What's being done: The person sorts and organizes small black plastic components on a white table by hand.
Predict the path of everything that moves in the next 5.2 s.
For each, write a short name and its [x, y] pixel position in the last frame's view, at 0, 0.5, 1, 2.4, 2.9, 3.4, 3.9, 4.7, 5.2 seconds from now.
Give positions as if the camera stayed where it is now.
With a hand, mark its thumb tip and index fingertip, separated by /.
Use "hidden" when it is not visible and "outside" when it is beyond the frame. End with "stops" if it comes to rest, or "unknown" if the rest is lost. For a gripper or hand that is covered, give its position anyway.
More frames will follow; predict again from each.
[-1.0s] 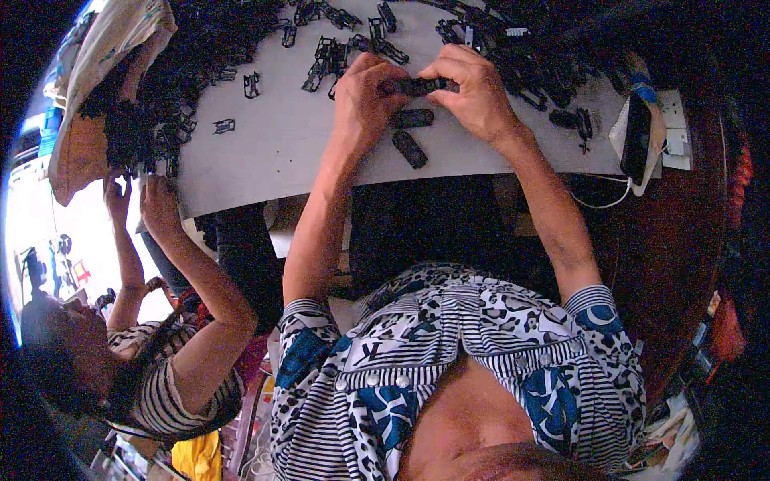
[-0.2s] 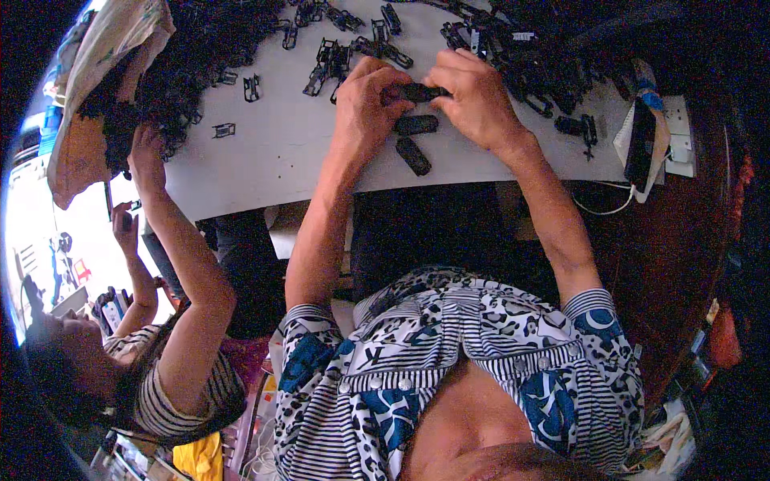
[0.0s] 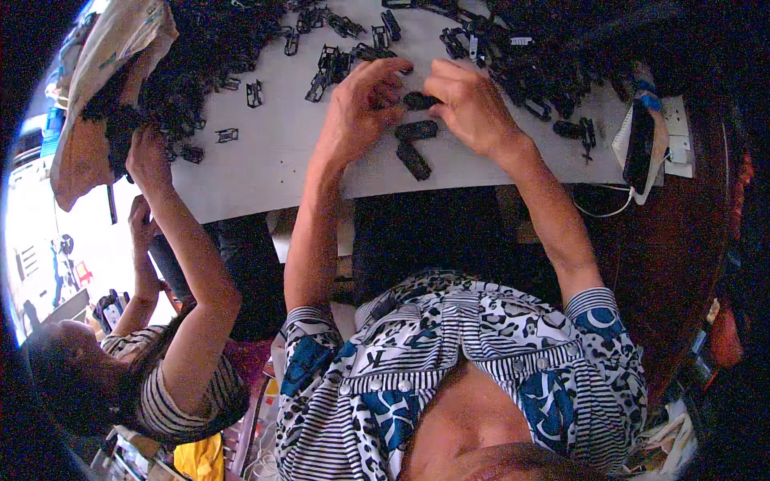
black plastic frame insert: hidden [351, 52] [361, 46] [397, 68] [392, 70] [392, 70] [392, 70] [400, 66] hidden
black plastic buckle shell: hidden hidden [419, 56] [434, 32] [374, 40] [406, 55] [414, 45] [408, 64] [435, 93]
left hand: [402, 111]/[407, 70] [361, 65]/[355, 44] [370, 63]/[367, 38] [393, 74]/[387, 48] [384, 44]/[377, 34] [396, 53]/[390, 42] [385, 59]/[374, 43] [399, 79]/[399, 54] [376, 29]/[368, 18]
right hand: [433, 107]/[436, 92] [393, 24]/[399, 16] [414, 57]/[407, 38] [421, 40]/[428, 27] [400, 51]/[384, 22] [410, 49]/[402, 33] [416, 59]/[412, 34] [432, 71]/[428, 55] [484, 24]/[487, 16]

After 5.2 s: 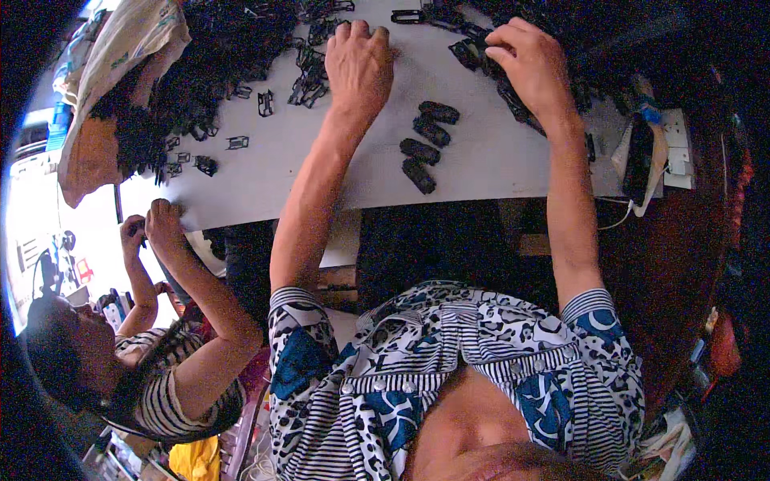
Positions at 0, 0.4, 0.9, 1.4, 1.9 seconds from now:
black plastic frame insert: hidden [405, 54] [405, 61] [411, 68] [419, 71]
black plastic frame insert: hidden [452, 43] [464, 33] [420, 47] [420, 47]
black slotted plastic buckle shell: [408, 17] [408, 17] [408, 17] [413, 18] [432, 28]
left hand: [389, 49]/[382, 39] [397, 56]/[407, 44] [396, 58]/[404, 52] [400, 75]/[409, 56] [404, 76]/[409, 60]
right hand: [489, 49]/[492, 41] [456, 47]/[459, 34] [458, 14]/[463, 22] [424, 9]/[430, 7] [433, 52]/[428, 30]

